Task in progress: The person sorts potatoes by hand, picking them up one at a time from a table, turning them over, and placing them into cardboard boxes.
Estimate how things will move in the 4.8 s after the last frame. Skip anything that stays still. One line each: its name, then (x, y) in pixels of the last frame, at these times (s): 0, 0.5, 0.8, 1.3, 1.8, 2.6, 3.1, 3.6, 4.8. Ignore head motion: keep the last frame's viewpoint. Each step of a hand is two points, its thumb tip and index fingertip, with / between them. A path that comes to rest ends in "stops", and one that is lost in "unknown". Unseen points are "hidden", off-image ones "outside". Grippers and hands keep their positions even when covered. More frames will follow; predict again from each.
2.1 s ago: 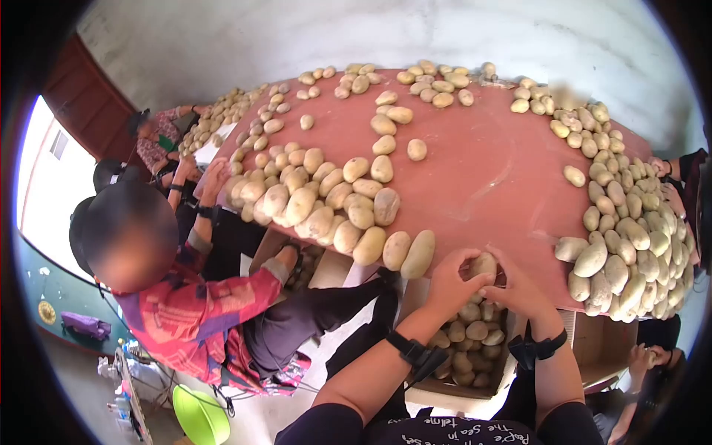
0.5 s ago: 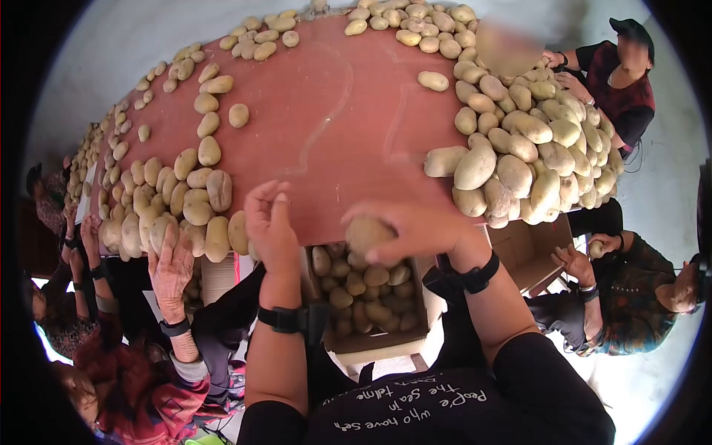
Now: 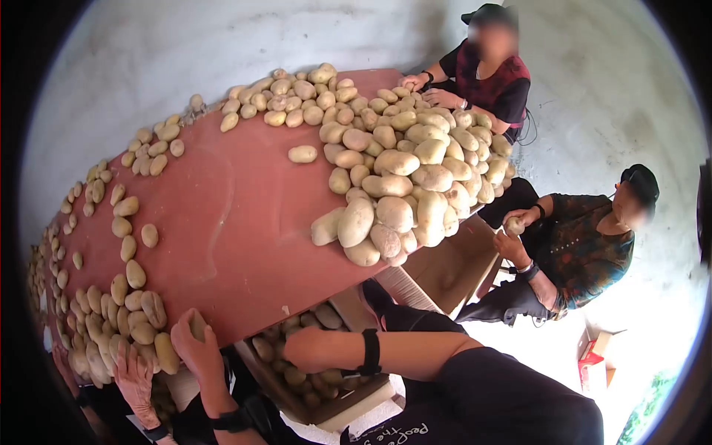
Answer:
long tan potato: (197, 327) (203, 324) (207, 322) (236, 299) (250, 297) (250, 309) (264, 350) (293, 332) hidden
oval tan potato: (183, 343) (183, 343) (183, 343) (183, 343) (183, 343) (183, 343) (183, 343) hidden (262, 338)
left hand: (206, 332)/(192, 315) (208, 339)/(190, 308) (212, 328)/(195, 304) (232, 314)/(217, 287) (240, 307)/(243, 279) (215, 301)/(244, 287) (189, 318)/(181, 310) (197, 338)/(180, 319) (223, 335)/(222, 319)
right hand: (310, 361)/(307, 358) (288, 371)/(278, 362) (275, 370)/(263, 360) (241, 324)/(239, 286) (255, 317)/(242, 286) (260, 331)/(246, 298) (263, 364)/(250, 350) (306, 350)/(301, 334) (242, 344)/(237, 337)

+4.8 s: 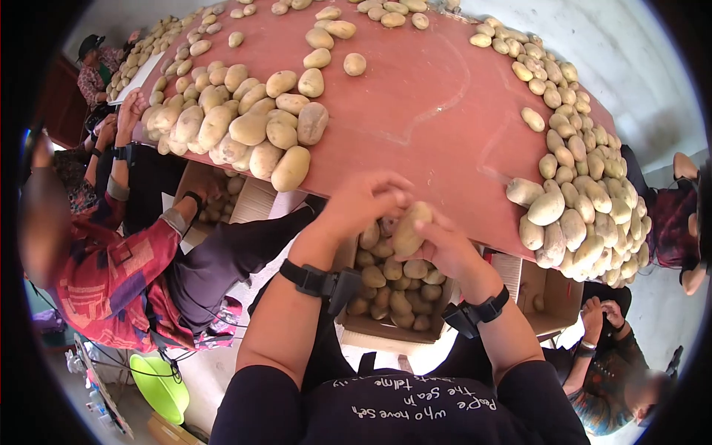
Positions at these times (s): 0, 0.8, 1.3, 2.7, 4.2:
pinkish blemished potato: (311, 123) (311, 123) (309, 112) (405, 172) (416, 164)
left hand: (399, 199)/(407, 186) (347, 152)/(335, 118) (347, 135)/(324, 95) (408, 181)/(417, 150) (428, 172)/(423, 155)
right hand: (414, 222)/(399, 210) (391, 285)/(393, 269) (389, 274)/(387, 258) (397, 198)/(385, 185) (398, 195)/(402, 172)

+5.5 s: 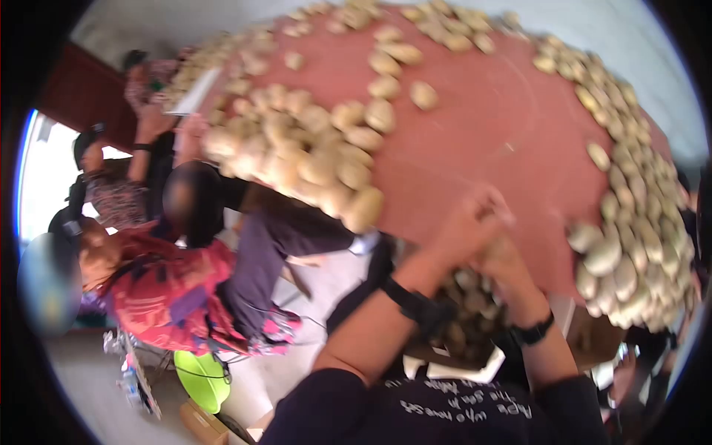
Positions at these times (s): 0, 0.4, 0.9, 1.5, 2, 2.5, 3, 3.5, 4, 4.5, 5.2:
pinkish blemished potato: hidden (469, 307) (480, 343) stops
left hand: (507, 218)/(503, 213) (422, 182)/(429, 181) (488, 229)/(485, 225) (486, 227)/(483, 222) (480, 228)/(477, 215) (506, 263)/(504, 216) (515, 300)/(527, 287) (510, 283)/(523, 264) (453, 207)/(494, 182) (457, 179)/(507, 165) (437, 159)/(467, 160)
right hand: (474, 263)/(469, 229) (486, 330)/(479, 303) (633, 389)/(605, 409) (625, 413)/(612, 419) (657, 373)/(635, 392) (638, 247)/(614, 269) (635, 245)/(612, 263) (529, 273)/(528, 257) (511, 241)/(536, 205) (503, 221)/(522, 186) (586, 157)/(590, 150)

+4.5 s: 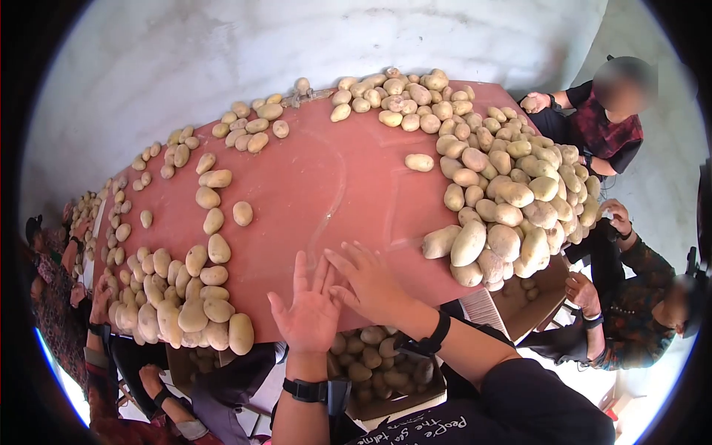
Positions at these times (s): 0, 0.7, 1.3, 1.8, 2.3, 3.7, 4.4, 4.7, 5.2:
small pale potato: (419, 162) (411, 159) (387, 218) hidden hidden hidden hidden hidden hidden
small yellow potato: (390, 118) (390, 118) (390, 118) (390, 118) (390, 118) (387, 117) (390, 126) (387, 135) (372, 163)
left hand: (265, 292)/(306, 252) (260, 273)/(287, 258) (254, 287)/(271, 275) (271, 291)/(290, 280) (308, 266)/(320, 261) (328, 251)/(337, 248) (329, 250)/(336, 250) (322, 260)/(327, 260) (321, 279)/(327, 277)
right hand: (335, 292)/(336, 254) (411, 170)/(412, 161) (390, 227)/(390, 211) (382, 349)/(369, 333) (385, 150)/(390, 145) (381, 117)/(405, 112) (393, 130)/(399, 127) (391, 138)/(388, 130) (376, 171)/(372, 159)

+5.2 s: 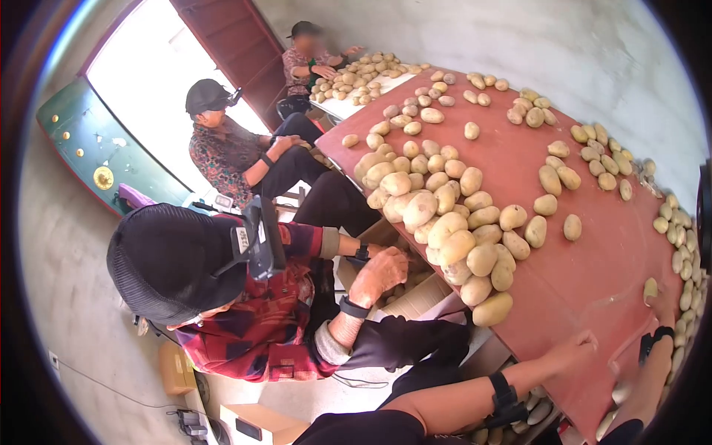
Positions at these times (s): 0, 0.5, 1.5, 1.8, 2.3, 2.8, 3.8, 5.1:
small yellow potato: (651, 291) (598, 353) (472, 434) hidden hidden hidden hidden hidden
cardboard box of potatoes: (521, 417) (521, 417) (498, 414) (499, 411) (499, 408) (499, 415) (494, 423) (494, 423)
left hand: (591, 347)/(591, 348) (556, 370)/(564, 367) outside/(444, 432) (431, 443)/(437, 432) (431, 428)/(434, 420) (437, 435)/(434, 430) outside outside
right hand: (650, 301)/(653, 288) (590, 370)/(605, 350) outside outside outside outside outside outside

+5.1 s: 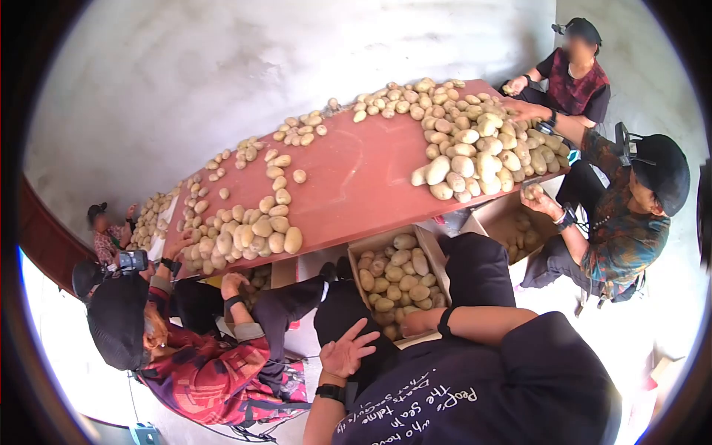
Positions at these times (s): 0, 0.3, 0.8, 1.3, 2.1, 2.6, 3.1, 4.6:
left hand: (331, 342)/(364, 322) (342, 324)/(375, 303) (309, 312)/(306, 306) (314, 331)/(311, 329) (309, 369)/(308, 366) (308, 336)/(305, 331) (300, 304)/(298, 307) (304, 294)/(329, 290)
right hand: (405, 333)/(409, 333) (407, 319)/(407, 320) (496, 244)/(497, 242) (493, 255)/(493, 255) (518, 289)/(516, 287) (493, 257)/(497, 256) (460, 250)/(461, 250) (408, 208)/(394, 197)

